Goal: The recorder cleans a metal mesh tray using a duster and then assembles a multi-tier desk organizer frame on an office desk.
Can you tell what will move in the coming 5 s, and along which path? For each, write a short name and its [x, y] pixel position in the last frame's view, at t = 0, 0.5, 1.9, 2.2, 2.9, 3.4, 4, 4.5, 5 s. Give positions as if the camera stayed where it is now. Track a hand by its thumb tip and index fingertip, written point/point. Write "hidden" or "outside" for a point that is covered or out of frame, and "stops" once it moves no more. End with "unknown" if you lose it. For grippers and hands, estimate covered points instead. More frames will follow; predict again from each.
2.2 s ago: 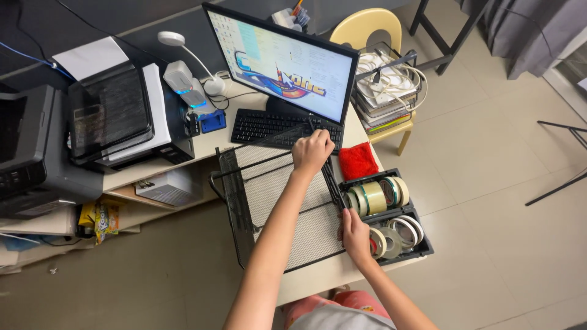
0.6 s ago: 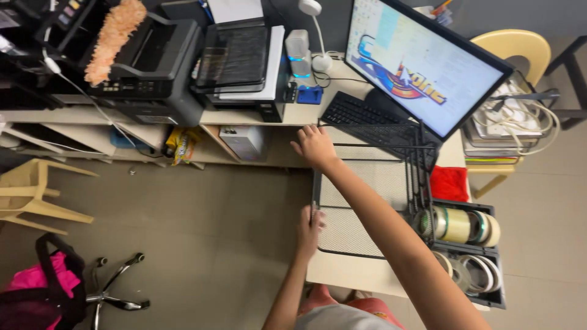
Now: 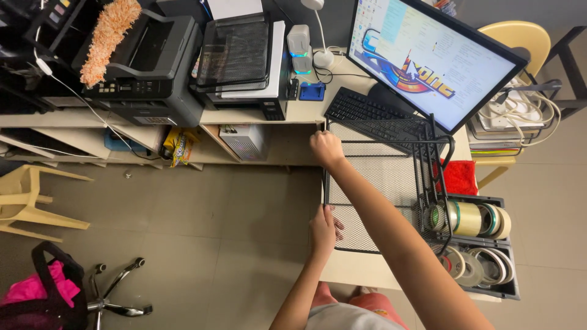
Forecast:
black wire mesh tray organizer: [382, 186] [380, 184] [381, 182] [379, 180] [395, 184] [395, 180] [395, 179] [395, 179] [389, 177]
left hand: [329, 206]/[336, 212] [327, 205]/[333, 212] [326, 201]/[334, 206] [326, 201]/[333, 205] [469, 147]/[464, 124] [470, 138]/[470, 137] [471, 139]/[471, 138] [470, 139]/[470, 137] [465, 137]/[465, 136]
right hand: [316, 147]/[318, 143] [315, 145]/[315, 143] [314, 142]/[315, 142] [314, 142]/[314, 140] [464, 207]/[463, 208] [462, 205]/[450, 216] [459, 204]/[451, 215] [469, 213]/[456, 215] [492, 234]/[502, 224]

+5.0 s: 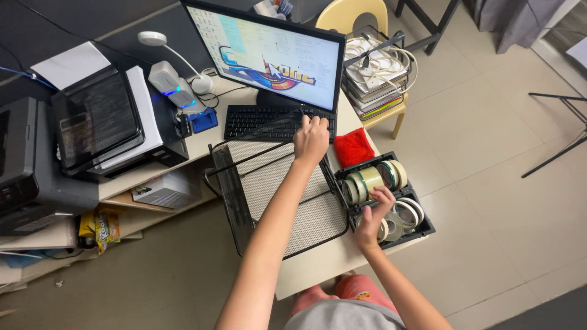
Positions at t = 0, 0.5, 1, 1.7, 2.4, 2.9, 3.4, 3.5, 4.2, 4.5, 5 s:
black wire mesh tray organizer: [279, 188] [280, 186] [278, 189] [277, 186] [278, 189] [255, 215] [265, 202] stops
left hand: [323, 128]/[322, 127] [321, 126]/[321, 126] [319, 129]/[319, 129] [318, 129]/[318, 128] [324, 132]/[323, 125] [204, 242]/[193, 232] [208, 260]/[211, 243] stops
right hand: [367, 206]/[373, 193] [345, 211]/[344, 194] [345, 209]/[341, 187] [337, 199]/[337, 182] [337, 198]/[337, 184] [214, 205]/[210, 190] [191, 184]/[194, 183] [192, 184]/[195, 182] [191, 186]/[196, 186] stops

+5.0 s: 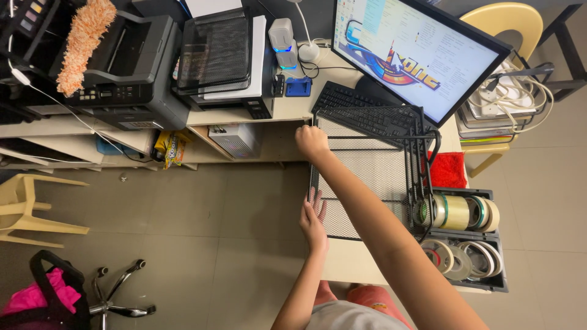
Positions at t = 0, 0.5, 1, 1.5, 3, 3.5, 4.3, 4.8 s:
black wire mesh tray organizer: [369, 175] [369, 171] [373, 171] [372, 174] [375, 160] [376, 158] [372, 156] [375, 160]
left hand: [305, 203]/[310, 190] [288, 211]/[280, 201] [300, 197]/[314, 184] [303, 192]/[302, 180] [358, 123]/[336, 129] [357, 122]/[341, 127] [327, 115]/[329, 98] [324, 117]/[323, 101]
right hand: [301, 134]/[304, 137] [302, 137]/[304, 135] [305, 134]/[307, 135] [304, 134]/[307, 134] [326, 227]/[330, 247] [329, 219]/[338, 217] [312, 180]/[322, 162] [322, 188]/[328, 166]

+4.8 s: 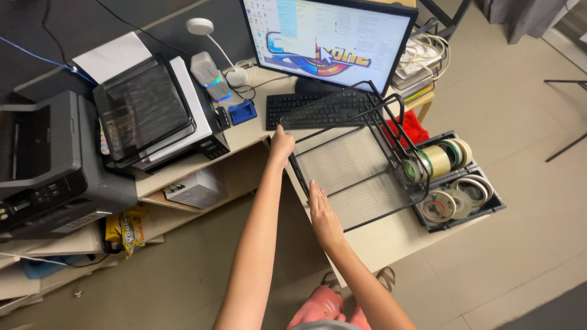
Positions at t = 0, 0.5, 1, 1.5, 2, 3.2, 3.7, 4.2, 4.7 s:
black wire mesh tray organizer: [353, 159] [356, 161] [350, 158] [360, 163] [345, 164] [349, 173] [331, 183] [326, 181] [344, 164]
left hand: [287, 138]/[279, 123] [290, 140]/[282, 125] [290, 130]/[280, 122] [397, 110]/[380, 89] [395, 122]/[377, 106] [347, 131]/[344, 124] [337, 193]/[317, 174] [331, 193]/[311, 174] [311, 201]/[305, 182]
right hand: [317, 205]/[316, 182] [315, 205]/[316, 181] [307, 207]/[317, 183] [428, 177]/[427, 171] [408, 173]/[404, 166] [414, 179]/[416, 165] [328, 174]/[329, 150] [317, 178]/[317, 155] [309, 190]/[308, 171]

